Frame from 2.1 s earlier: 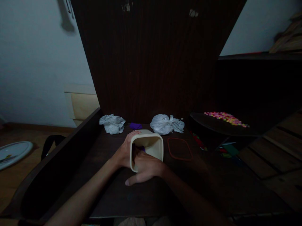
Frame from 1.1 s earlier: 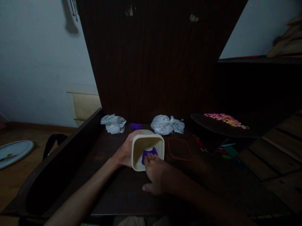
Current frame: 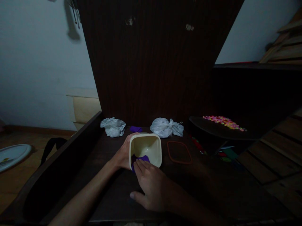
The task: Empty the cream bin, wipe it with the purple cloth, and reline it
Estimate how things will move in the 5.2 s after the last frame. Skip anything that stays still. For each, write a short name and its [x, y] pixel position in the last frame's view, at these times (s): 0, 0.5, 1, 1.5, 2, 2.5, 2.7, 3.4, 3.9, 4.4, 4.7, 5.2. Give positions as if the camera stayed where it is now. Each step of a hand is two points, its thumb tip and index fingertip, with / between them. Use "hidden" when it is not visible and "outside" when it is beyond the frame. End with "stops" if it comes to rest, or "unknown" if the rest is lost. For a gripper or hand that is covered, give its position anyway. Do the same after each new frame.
cream plastic bin: [145, 151] [148, 154] [149, 154] [147, 154] [151, 145] [149, 148] [150, 150] [150, 151] [148, 152] stops
purple cloth: [141, 163] [153, 162] [146, 152] [151, 164] [149, 157] [136, 154] [138, 160] [137, 156] [146, 161] [136, 158] [139, 164] [154, 158]
left hand: [141, 169]/[139, 137] [143, 172]/[142, 137] [143, 172]/[143, 140] [141, 170]/[141, 136] [140, 158]/[138, 133] [144, 159]/[137, 135] [144, 157]/[140, 137] [146, 165]/[143, 138] [143, 169]/[143, 139] [144, 165]/[143, 138] [141, 166]/[141, 138] [141, 169]/[141, 138]
right hand: [130, 197]/[132, 165] [148, 187]/[146, 164] [135, 188]/[134, 163] [147, 177]/[144, 165] [148, 165]/[143, 161] [137, 165]/[134, 154] [135, 165]/[133, 160] [127, 177]/[133, 155] [137, 182]/[140, 162] [125, 174]/[135, 151] [128, 184]/[131, 160] [146, 184]/[147, 161]

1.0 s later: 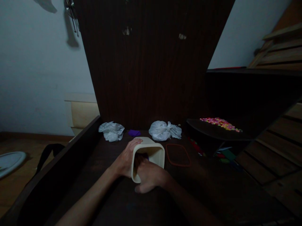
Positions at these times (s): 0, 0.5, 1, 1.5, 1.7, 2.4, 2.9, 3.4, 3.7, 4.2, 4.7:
cream plastic bin: [148, 158] [145, 158] [150, 149] [148, 152] [149, 154] [149, 155] [147, 155] stops
purple cloth: [145, 156] [150, 168] [148, 161] [135, 158] [137, 164] [136, 160] [145, 165] [135, 163] [138, 168] [153, 162] [143, 152]
left hand: [143, 177]/[141, 144] [140, 174]/[140, 140] [139, 162]/[136, 137] [143, 163]/[136, 139] [143, 161]/[138, 141] [145, 169]/[142, 142] [143, 173]/[142, 143] [143, 170]/[142, 142] [140, 170]/[139, 142] [140, 173]/[139, 142] [141, 176]/[140, 144]
right hand: [134, 193]/[133, 168] [146, 182]/[143, 170] [147, 170]/[142, 165] [136, 169]/[133, 158] [133, 169]/[132, 164] [126, 182]/[132, 159] [137, 187]/[139, 166] [124, 179]/[134, 155] [127, 190]/[130, 164] [146, 189]/[146, 165] [136, 194]/[135, 166]

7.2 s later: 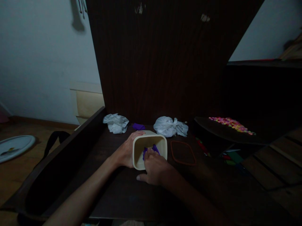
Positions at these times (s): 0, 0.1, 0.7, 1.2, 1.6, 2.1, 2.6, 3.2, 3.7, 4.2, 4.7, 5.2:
purple cloth: [151, 152] [151, 152] [147, 154] [143, 155] [142, 165] [154, 159] [149, 156] [143, 153] [157, 159] [150, 153] [148, 155] [155, 162]
right hand: [138, 181]/[144, 152] [138, 182]/[144, 157] [139, 187]/[139, 158] [124, 180]/[131, 155] [129, 199]/[133, 165] [136, 191]/[149, 159] [137, 186]/[138, 148] [130, 199]/[132, 156] [148, 195]/[153, 160] [147, 192]/[150, 159] [144, 184]/[146, 167] [162, 166]/[156, 169]

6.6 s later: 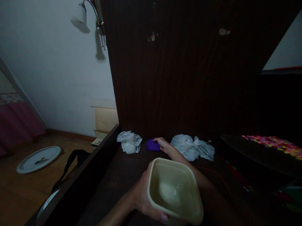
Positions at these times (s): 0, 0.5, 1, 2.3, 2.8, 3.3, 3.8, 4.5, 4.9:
cream plastic bin: [174, 191] [174, 193] [172, 187] [178, 183] [182, 185] [183, 186] [179, 184] [181, 188] [179, 185]
left hand: outside/[167, 166] outside/[167, 165] [169, 214]/[162, 159] [169, 195]/[156, 167] [173, 199]/[157, 165] [173, 198]/[157, 161] [157, 172]/[152, 159] [167, 192]/[168, 156] [159, 170]/[161, 153]

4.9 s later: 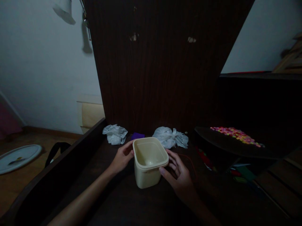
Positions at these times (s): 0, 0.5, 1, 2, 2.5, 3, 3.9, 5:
loose white plastic bag: [116, 134] [116, 134] [116, 133] [119, 136] [120, 127] [120, 124] [134, 130] [161, 132]
left hand: [135, 151]/[141, 141] [134, 149]/[139, 141] [119, 139]/[119, 135] [114, 124]/[111, 128] [111, 105]/[111, 111] unknown
right hand: [160, 167]/[164, 150] [159, 171]/[163, 156] [160, 175]/[165, 157] [166, 156]/[165, 149] [142, 132]/[142, 129] [137, 133]/[138, 129] [153, 137]/[153, 133] [174, 115]/[171, 107]

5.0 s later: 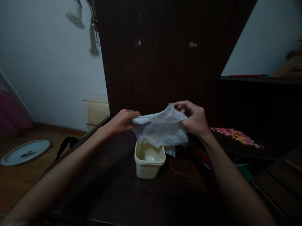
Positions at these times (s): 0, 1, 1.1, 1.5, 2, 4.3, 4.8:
cream plastic bin: [150, 159] [150, 159] [150, 159] [150, 159] [150, 159] [151, 166] [150, 167]
loose white plastic bag: [161, 129] [149, 158] [148, 159] [147, 153] [144, 156] [144, 169] [148, 166]
left hand: [135, 124]/[140, 123] [123, 160]/[130, 165] [122, 162]/[129, 167] [117, 176]/[127, 170] [138, 140]/[141, 135] [141, 176]/[145, 156] [142, 169]/[145, 160]
right hand: [173, 114]/[171, 107] [158, 136]/[155, 135] [159, 133]/[156, 133] [162, 122]/[161, 121] [159, 165]/[153, 146] [146, 164]/[143, 162] [140, 164]/[139, 159]

